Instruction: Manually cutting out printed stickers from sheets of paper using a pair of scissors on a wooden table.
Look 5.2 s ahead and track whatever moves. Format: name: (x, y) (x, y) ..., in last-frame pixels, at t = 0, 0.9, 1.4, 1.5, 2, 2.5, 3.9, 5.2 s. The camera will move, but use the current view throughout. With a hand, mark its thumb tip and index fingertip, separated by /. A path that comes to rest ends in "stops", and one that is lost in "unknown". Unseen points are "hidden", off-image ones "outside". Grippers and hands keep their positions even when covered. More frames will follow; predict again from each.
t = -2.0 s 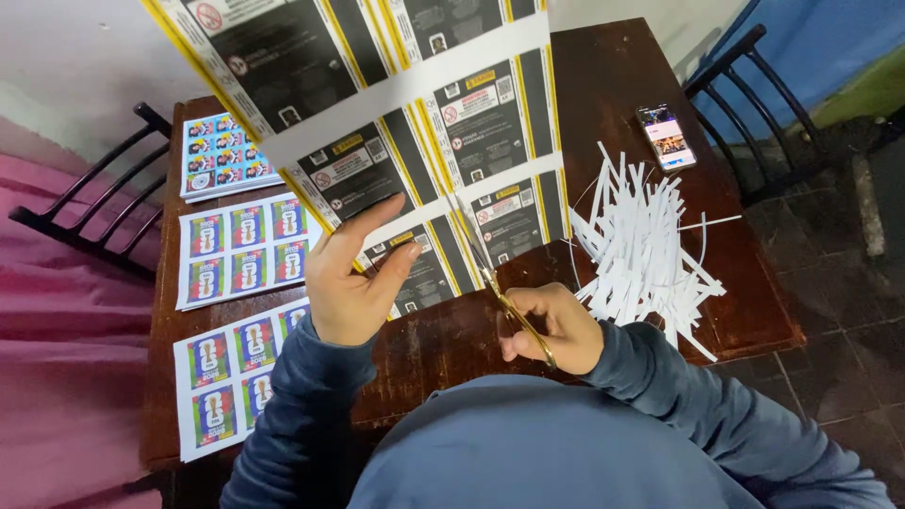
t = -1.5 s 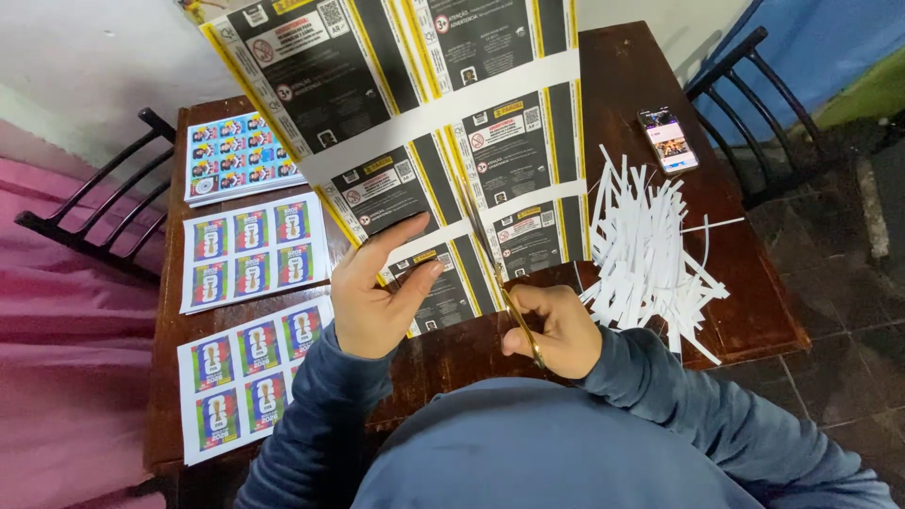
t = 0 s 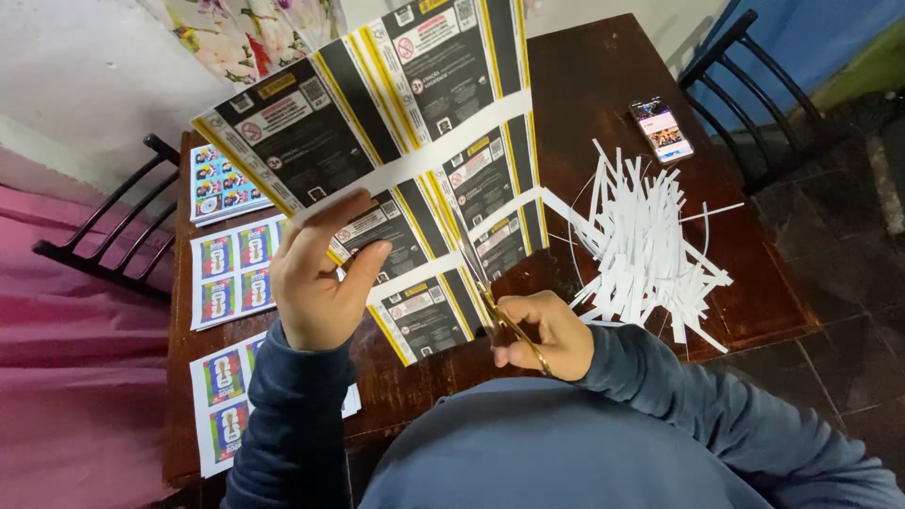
gold-handled scissors: (488, 297) (494, 291) (494, 289) (494, 288) (488, 289) (491, 278) (491, 281) (483, 292)
black and yellow printed sticker strip: (385, 238) (413, 259) (415, 258) (415, 259) (414, 277) (425, 284) (429, 285) (446, 299)
black and yellow printed sticker strip: (488, 173) (508, 203) (502, 196) (498, 195) (503, 216) (516, 223) (491, 205) (500, 278)
left hand: (383, 245)/(356, 200) (411, 269)/(390, 215) (412, 271)/(391, 215) (411, 271)/(390, 215) (414, 288)/(398, 230) (427, 297)/(406, 231) (423, 296)/(401, 231) (441, 305)/(437, 262)
right hand: (507, 359)/(504, 350) (493, 348)/(498, 335) (491, 349)/(499, 341) (491, 349)/(501, 343) (504, 354)/(480, 330) (496, 330)/(467, 302) (482, 331)/(488, 317) (471, 301)/(475, 316)

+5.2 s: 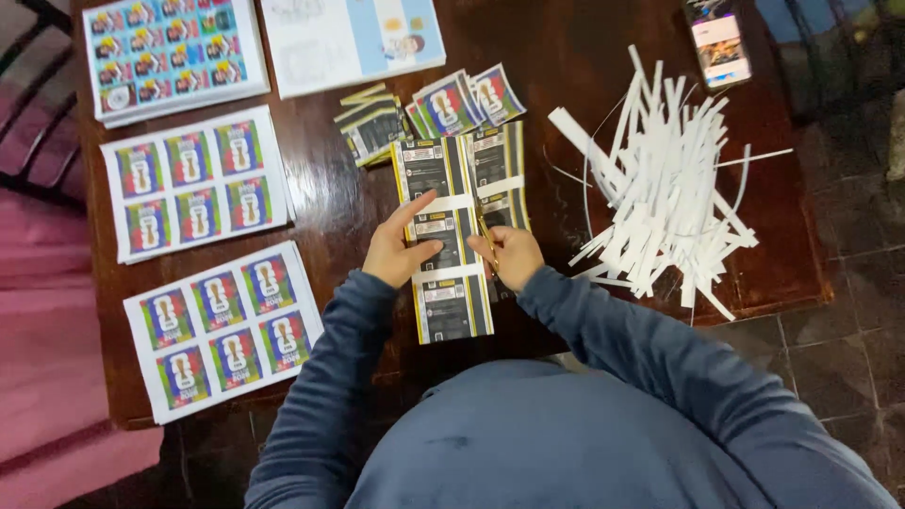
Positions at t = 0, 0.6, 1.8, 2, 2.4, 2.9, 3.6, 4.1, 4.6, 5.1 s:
gold-handled scissors: (484, 230) (497, 179) (631, 262) (638, 262) (638, 262) (638, 265) (636, 267) (626, 265) (608, 254) (613, 261)
black and yellow printed sticker strip: (443, 240) (401, 192) (579, 22) (589, 23) (578, 16) (573, 19) (565, 26) (563, 25) (558, 29) (554, 40)
black and yellow printed sticker strip: (502, 212) (487, 228) stops
left hand: (437, 247)/(435, 195) (401, 212)/(386, 149) (574, 176)/(575, 93) (576, 180)/(584, 96) (570, 180)/(576, 96) (567, 183)/(569, 101) (565, 185)/(567, 104) (563, 186)/(564, 107) (561, 188)/(558, 105) (555, 197)/(546, 113)
right hand: (470, 240)/(473, 256) (488, 235)/(490, 234) (650, 357)/(618, 337) (673, 357)/(620, 340) (678, 362)/(620, 344) (680, 365)/(618, 346) (682, 367)/(617, 348) (656, 358)/(619, 346) (606, 336)/(610, 335) (611, 343)/(613, 341)

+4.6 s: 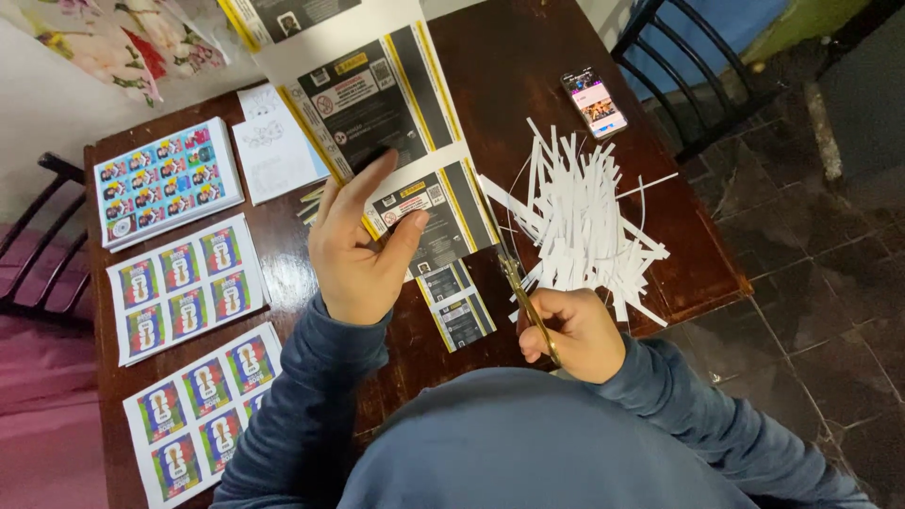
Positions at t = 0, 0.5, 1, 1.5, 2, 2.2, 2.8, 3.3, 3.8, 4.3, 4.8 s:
gold-handled scissors: (508, 267) (510, 271) (524, 279) (528, 288) (526, 287) (520, 288) (524, 266) (527, 273) (525, 282) (529, 271) (533, 271)
black and yellow printed sticker strip: (372, 110) (379, 117) (424, 147) (430, 148) (428, 152) (419, 173) (453, 205) (456, 209) (450, 217) (467, 252) (474, 258)
left hand: (418, 213)/(386, 156) (419, 222)/(389, 163) (451, 251)/(435, 192) (455, 252)/(439, 194) (460, 257)/(440, 195) (433, 223)/(406, 158) (459, 249)/(445, 188) (460, 250)/(445, 191) (449, 244)/(429, 181) (451, 242)/(442, 186) (458, 249)/(452, 193)
right hand: (520, 337)/(528, 337) (519, 340)/(530, 342) (519, 326)/(520, 328) (515, 321)/(526, 326) (513, 321)/(525, 323) (513, 330)/(525, 332) (520, 313)/(520, 311) (514, 315)/(522, 315) (512, 317)/(518, 315) (520, 312)/(515, 303) (522, 311)/(523, 305)

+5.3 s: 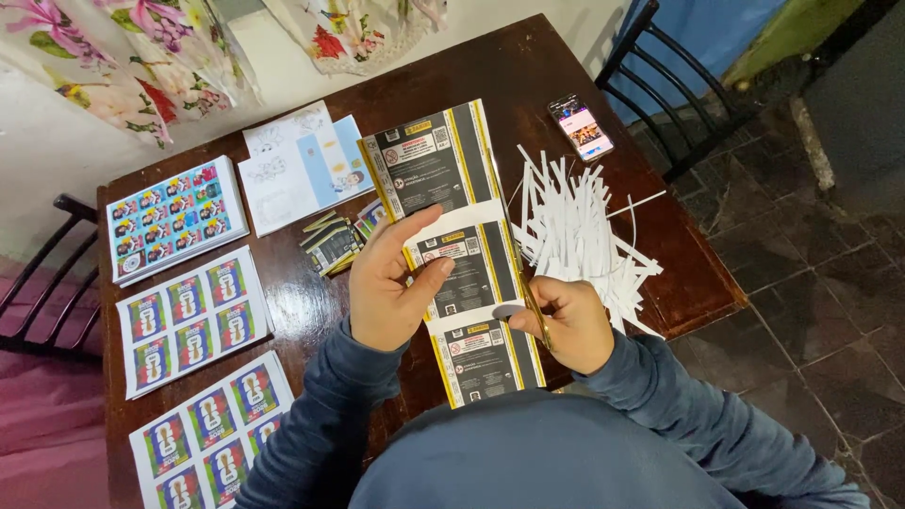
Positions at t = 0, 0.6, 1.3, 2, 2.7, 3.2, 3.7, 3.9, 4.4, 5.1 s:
gold-handled scissors: (525, 283) (546, 263) (585, 245) (572, 237) (458, 247) (515, 255) (560, 261) (576, 263) (535, 275) (461, 201)
black and yellow printed sticker strip: (464, 271) (495, 274) (552, 239) (538, 243) (370, 299) (432, 283) (478, 260) (474, 257) (429, 276) (358, 279)
left hand: (447, 263)/(438, 209) (482, 268)/(480, 217) (537, 231)/(540, 184) (527, 237)/(527, 200) (335, 308)/(289, 290) (385, 287)/(376, 275) (423, 244)/(411, 234) (418, 249)/(409, 231) (375, 249)/(371, 244) (292, 317)/(284, 307)
right hand: (511, 320)/(515, 314) (530, 294)/(534, 294) (570, 267)/(577, 277) (564, 258)/(563, 269) (467, 294)/(465, 284) unknown

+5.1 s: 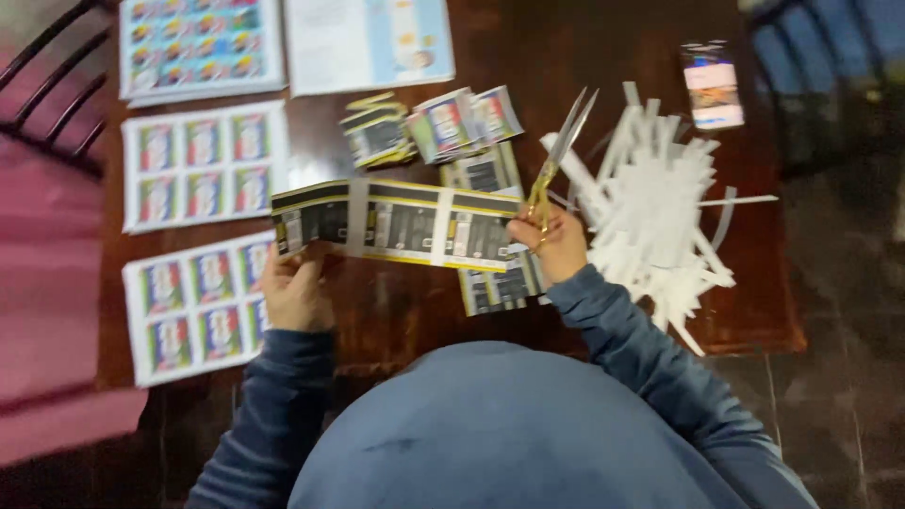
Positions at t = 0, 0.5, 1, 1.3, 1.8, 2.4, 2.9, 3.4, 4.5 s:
gold-handled scissors: (546, 173) (452, 165) (461, 196) (441, 229) (421, 213) (470, 200) (480, 212) (399, 200) (440, 210)
black and yellow printed sticker strip: (400, 226) (332, 245) (346, 238) (324, 231) (357, 295) (349, 254) (361, 270) (365, 304) (333, 288)
left hand: (316, 247)/(309, 233) (228, 280)/(196, 261) (264, 286)/(242, 266) (335, 247)/(324, 229) (324, 300)/(332, 285) (258, 281)/(241, 259) (293, 301)/(292, 275) (346, 287)/(348, 283) (264, 329)/(260, 303)
right hand: (513, 227)/(519, 218) (442, 225)/(454, 218) (436, 243)/(451, 239) (425, 273)/(435, 267) (418, 260)/(430, 246) (451, 248)/(457, 238) (462, 259)/(469, 249) (420, 243)/(428, 230) (438, 269)/(449, 261)

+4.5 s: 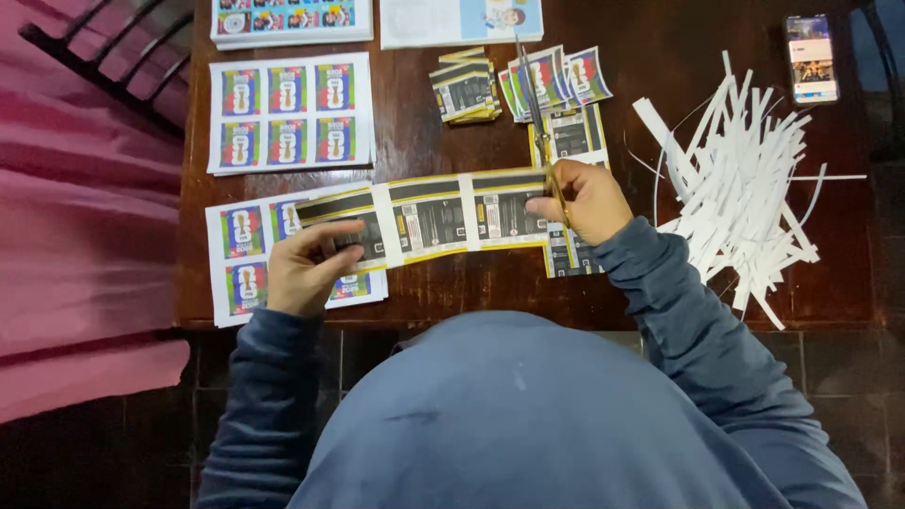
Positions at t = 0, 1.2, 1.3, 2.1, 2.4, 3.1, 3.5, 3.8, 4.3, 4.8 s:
gold-handled scissors: (544, 148) (492, 236) stops
black and yellow printed sticker strip: (428, 219) (423, 194) (423, 194) (428, 196) stops
right hand: (534, 210)/(546, 203) (510, 279)/(500, 287) (510, 279)/(500, 287) (521, 280)/(502, 289) stops

